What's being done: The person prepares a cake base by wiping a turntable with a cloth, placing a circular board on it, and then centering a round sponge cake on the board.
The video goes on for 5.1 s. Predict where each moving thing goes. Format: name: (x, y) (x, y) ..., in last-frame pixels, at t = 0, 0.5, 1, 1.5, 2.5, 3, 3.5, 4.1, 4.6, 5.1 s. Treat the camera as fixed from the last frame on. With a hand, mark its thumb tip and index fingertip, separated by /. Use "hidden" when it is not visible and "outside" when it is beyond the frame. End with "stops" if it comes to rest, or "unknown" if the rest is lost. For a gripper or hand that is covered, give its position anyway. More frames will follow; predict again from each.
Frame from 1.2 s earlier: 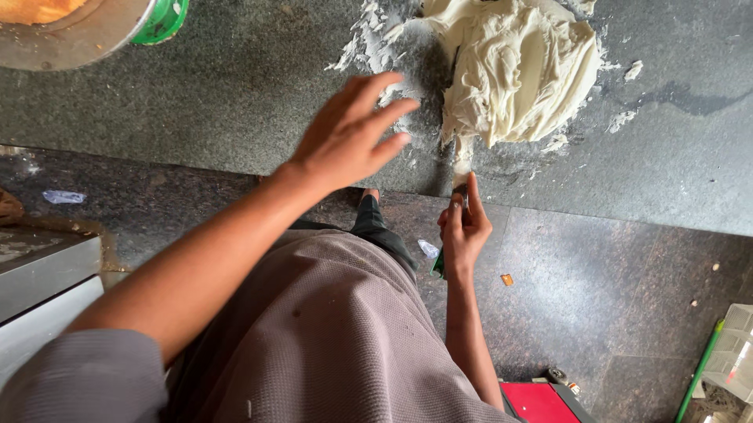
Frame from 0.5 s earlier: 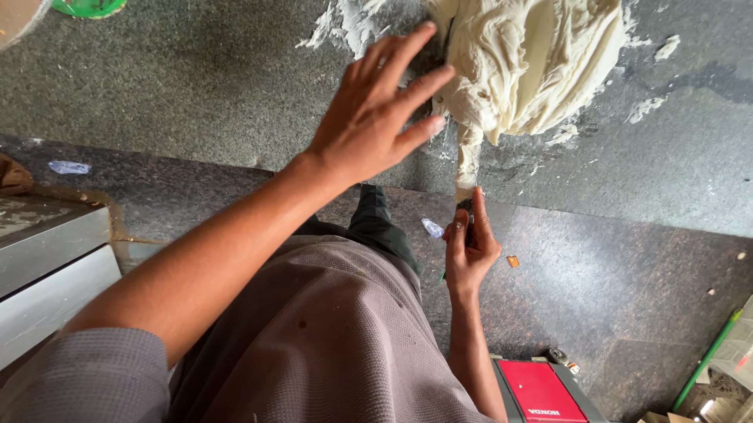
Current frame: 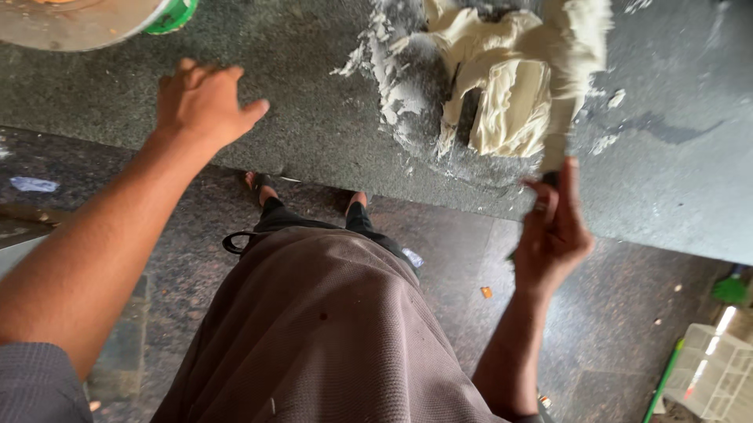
long metal icing spatula with green handle: (558, 135) (579, 184) (546, 155) (547, 184) (581, 121) (569, 168) (547, 115) (586, 195) (502, 152) (462, 154)
mound of white whipped cream: (512, 80) (500, 84) (489, 82) (475, 83) (475, 83) (475, 83) (461, 79) (456, 81) (464, 77) (438, 79)
left hand: (269, 107)/(244, 78) (271, 151)/(243, 109) (266, 153)/(232, 120) (268, 154)/(228, 125) (266, 153)/(243, 113) (267, 151)/(233, 117) (266, 148)/(232, 115) (267, 148)/(229, 124) (269, 150)/(240, 119) (271, 149)/(245, 114)
right hand: (541, 198)/(557, 177) (562, 217)/(580, 194) (547, 192)/(550, 173) (536, 214)/(553, 192) (509, 215)/(533, 185) (553, 210)/(567, 188) (551, 155)/(556, 133) (574, 231)/(589, 212) (495, 178)/(508, 160) (461, 179)/(455, 168)

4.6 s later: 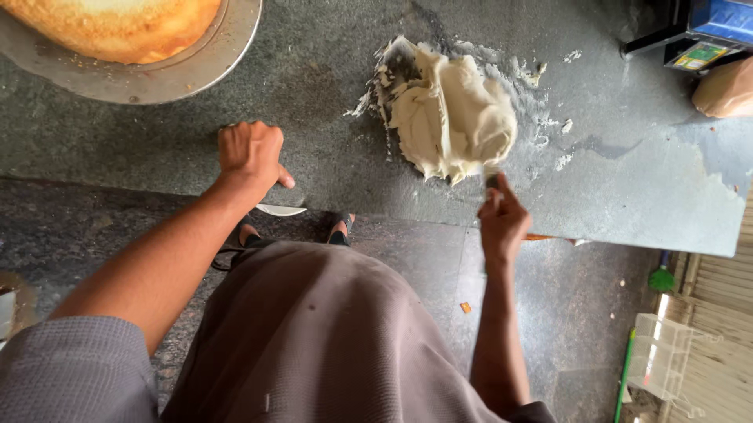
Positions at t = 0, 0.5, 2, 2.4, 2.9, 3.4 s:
long metal icing spatula with green handle: (491, 173) (463, 176) (417, 194) (508, 164) (477, 118) (448, 194)
mound of white whipped cream: (453, 115) (437, 117) (458, 123) (480, 114) (459, 117) (460, 126)
left hand: (290, 184)/(262, 158) (291, 183)/(264, 153) (249, 210)/(194, 149) (248, 211)/(203, 155) (243, 213)/(223, 175) (245, 205)/(229, 167)
right hand: (488, 195)/(496, 179) (465, 197)/(457, 188) (427, 218)/(428, 203) (503, 203)/(509, 180) (482, 170)/(485, 149) (448, 224)/(444, 199)

